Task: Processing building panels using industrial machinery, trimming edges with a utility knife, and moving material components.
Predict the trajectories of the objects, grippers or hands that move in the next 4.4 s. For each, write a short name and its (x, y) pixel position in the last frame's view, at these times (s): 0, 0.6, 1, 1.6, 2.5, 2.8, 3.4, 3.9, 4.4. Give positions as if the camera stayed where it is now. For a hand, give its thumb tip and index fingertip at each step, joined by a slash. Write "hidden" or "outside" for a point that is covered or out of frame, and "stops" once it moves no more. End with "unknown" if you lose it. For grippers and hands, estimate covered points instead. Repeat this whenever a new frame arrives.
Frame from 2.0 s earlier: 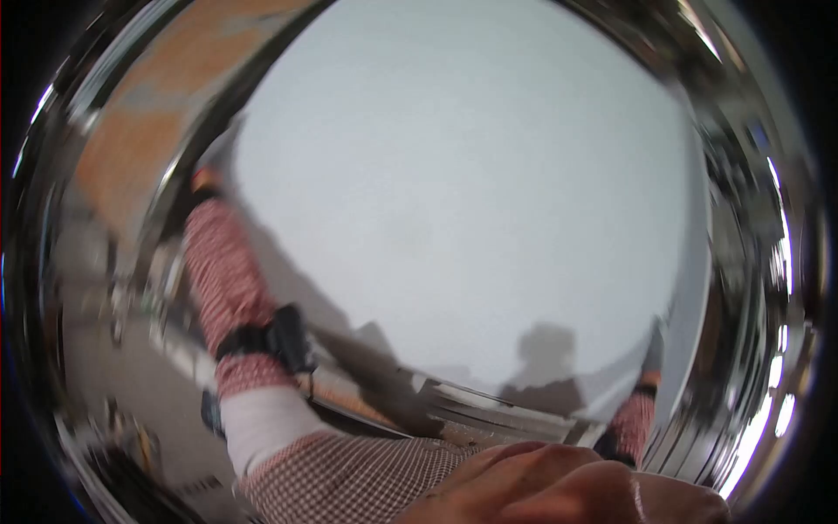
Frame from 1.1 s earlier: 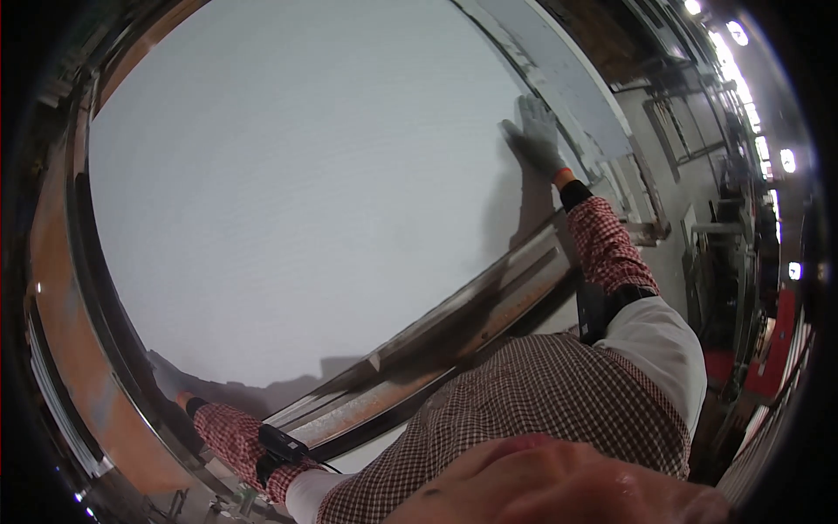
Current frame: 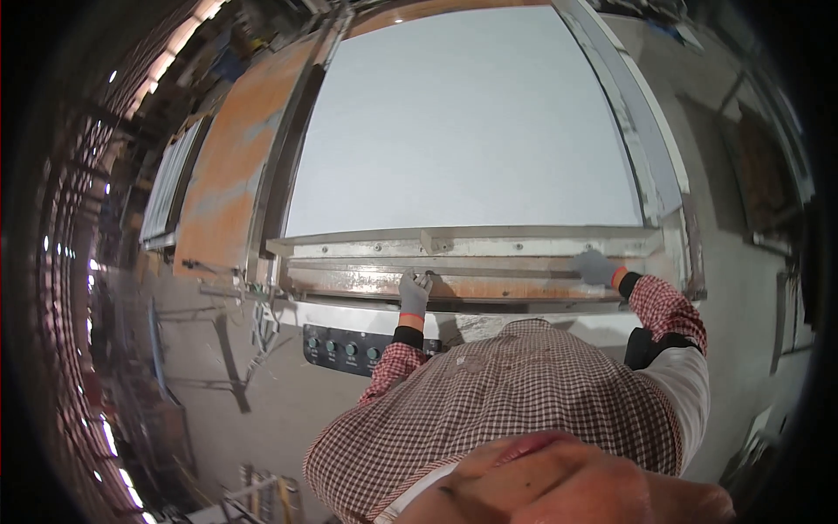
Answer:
long thin metal bar: (439, 270) (415, 276) (540, 89) (585, 78) (566, 70) stops
left hand: (406, 267)/(413, 269) (424, 261)/(434, 276) (498, 188)/(478, 164) (514, 200)/(502, 183) (401, 450)/(403, 445) (373, 424)/(374, 420) (248, 276)/(252, 274) (291, 227)/(294, 225) (290, 227)/(295, 222)
right hand: (581, 274)/(577, 270) (570, 329)/(567, 323) (579, 178)/(586, 187) (601, 154)/(615, 161) (376, 361)/(356, 333) (383, 369)/(371, 334) (366, 361)/(381, 347) (373, 343)/(394, 356) (376, 337)/(394, 352)

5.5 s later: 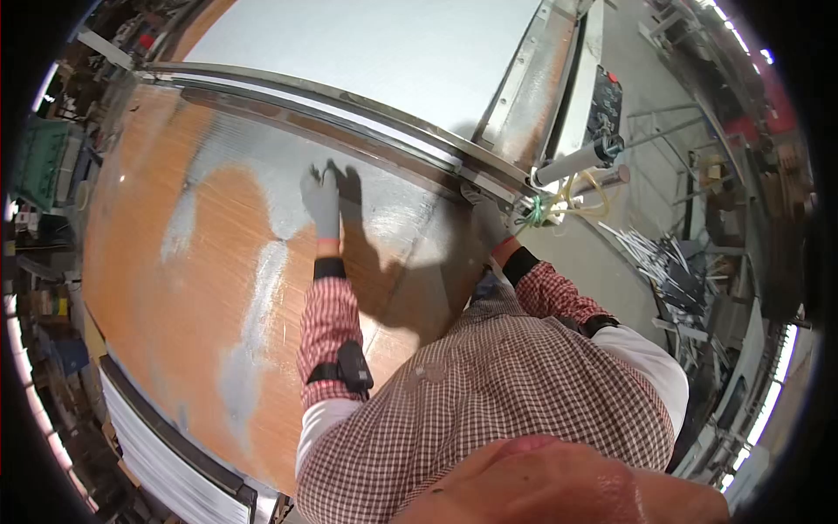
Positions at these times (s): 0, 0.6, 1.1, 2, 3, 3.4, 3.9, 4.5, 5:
rusty square steel tube: (327, 136) (248, 236) (270, 117) (382, 100) stops
taped bundle of gray strips: hidden hidden hidden hidden hidden hidden hidden (465, 179) (434, 176)
left hand: (330, 170)/(313, 164) (266, 217)/(240, 232) (279, 117)/(258, 124) (447, 275)/(432, 260) (422, 278)/(406, 275) (419, 289)/(405, 287) (420, 284)/(405, 282) (290, 231)/(282, 231) (482, 231)/(480, 225)
right hand: (467, 186)/(460, 187) (441, 221)/(433, 221) (429, 174)/(417, 176) (574, 168)/(581, 147) (467, 101)/(457, 91) (425, 105)/(419, 93) (417, 99)/(413, 97) (515, 172)/(507, 176) (480, 201)/(483, 192)

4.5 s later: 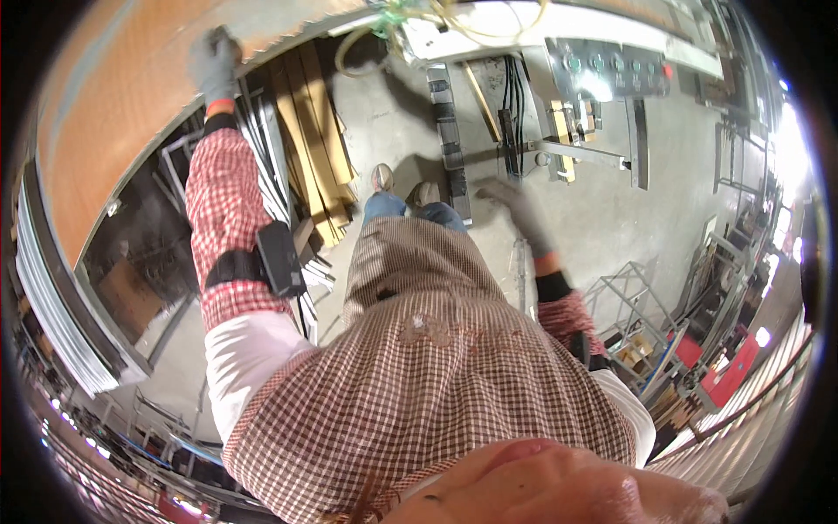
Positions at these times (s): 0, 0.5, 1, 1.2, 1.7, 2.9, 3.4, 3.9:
taped bundle of gray strips: (448, 144) (441, 89) (436, 74) (439, 71) (449, 82) hidden outside outside
left hand: (237, 38)/(232, 32) (419, 182)/(422, 175) (409, 157)/(412, 151) (416, 154)/(417, 148) (423, 143)/(420, 137) outside outside outside
right hand: (494, 193)/(484, 185) (451, 148)/(461, 144) (442, 135)/(462, 127) (446, 137)/(465, 126) (486, 150)/(484, 137) outside outside (553, 63)/(568, 39)

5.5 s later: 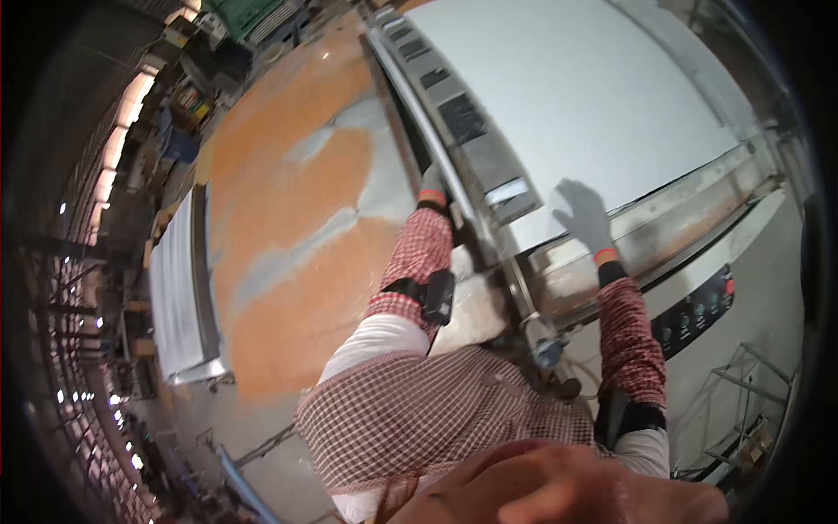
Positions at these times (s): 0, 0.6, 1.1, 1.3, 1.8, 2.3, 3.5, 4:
rusty square steel tube: (403, 138) (439, 154) (439, 154) (439, 154) (439, 154) (439, 154) hidden hidden
bunch of thin white offcuts: (432, 144) (465, 331) (328, 291) (314, 309) (314, 309) (323, 335) (408, 374) (408, 374)
left hand: (459, 160)/(472, 164) (427, 302)/(437, 288) (352, 320)/(326, 310) (431, 263)/(411, 239) (499, 222)/(483, 198) (343, 333)/(318, 333) outside outside
right hand: (575, 219)/(581, 195) (570, 205)/(574, 184) (572, 201)/(576, 181) (578, 188)/(590, 172) (581, 183)/(592, 166) (580, 180)/(592, 164) (439, 519)/(440, 512) outside

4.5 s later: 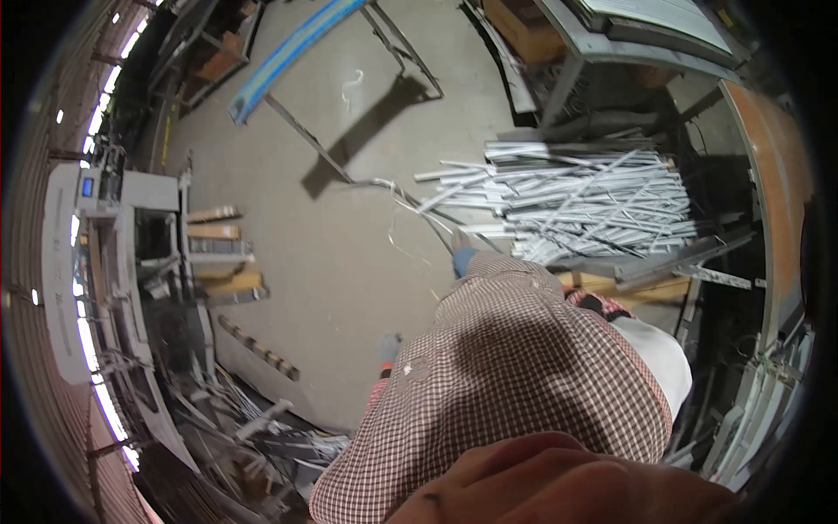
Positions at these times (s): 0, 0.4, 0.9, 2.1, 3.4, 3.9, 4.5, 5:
left hand: (402, 335)/(400, 336) (353, 56)/(353, 66) outside outside outside outside outside outside
right hand: (612, 369)/(610, 362) (516, 206)/(519, 207) (526, 127)/(525, 135) outside outside outside outside outside

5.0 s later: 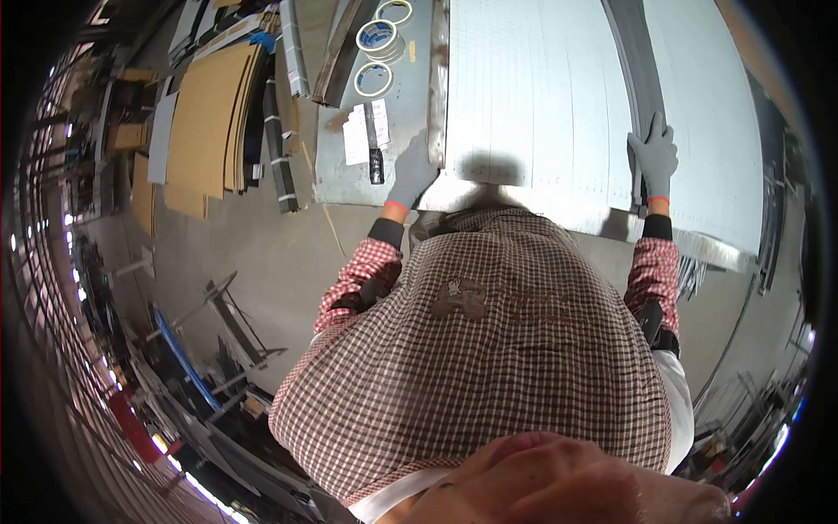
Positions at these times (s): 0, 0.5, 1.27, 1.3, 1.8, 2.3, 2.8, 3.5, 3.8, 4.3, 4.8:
stack of narrow gray strips: (642, 72) (630, 127) stops
paint-flecked square steel tube: (439, 79) (428, 35) stops
black-handled knife: (373, 147) (373, 147) (373, 147) (373, 147) (373, 147) (373, 147) (373, 147) (373, 147) (373, 147) (366, 147) (465, 239)
left hand: (437, 150)/(426, 127) (465, 143)/(476, 144) (458, 127)/(465, 131) (458, 127)/(464, 131) (462, 116)/(462, 121) (470, 119)/(456, 127) (469, 102)/(472, 122) (466, 128)/(463, 134) (421, 143)/(427, 155) (354, 194)/(361, 189) (442, 62)/(445, 68)
right hand: (631, 135)/(658, 113) (535, 166)/(557, 142) (477, 268)/(493, 254) (477, 267)/(493, 253) (467, 244)/(478, 234) (463, 247)/(470, 235) (467, 252)/(474, 239) (459, 256)/(467, 245) (428, 238)/(434, 222) (384, 154)/(390, 137) (477, 254)/(483, 243)

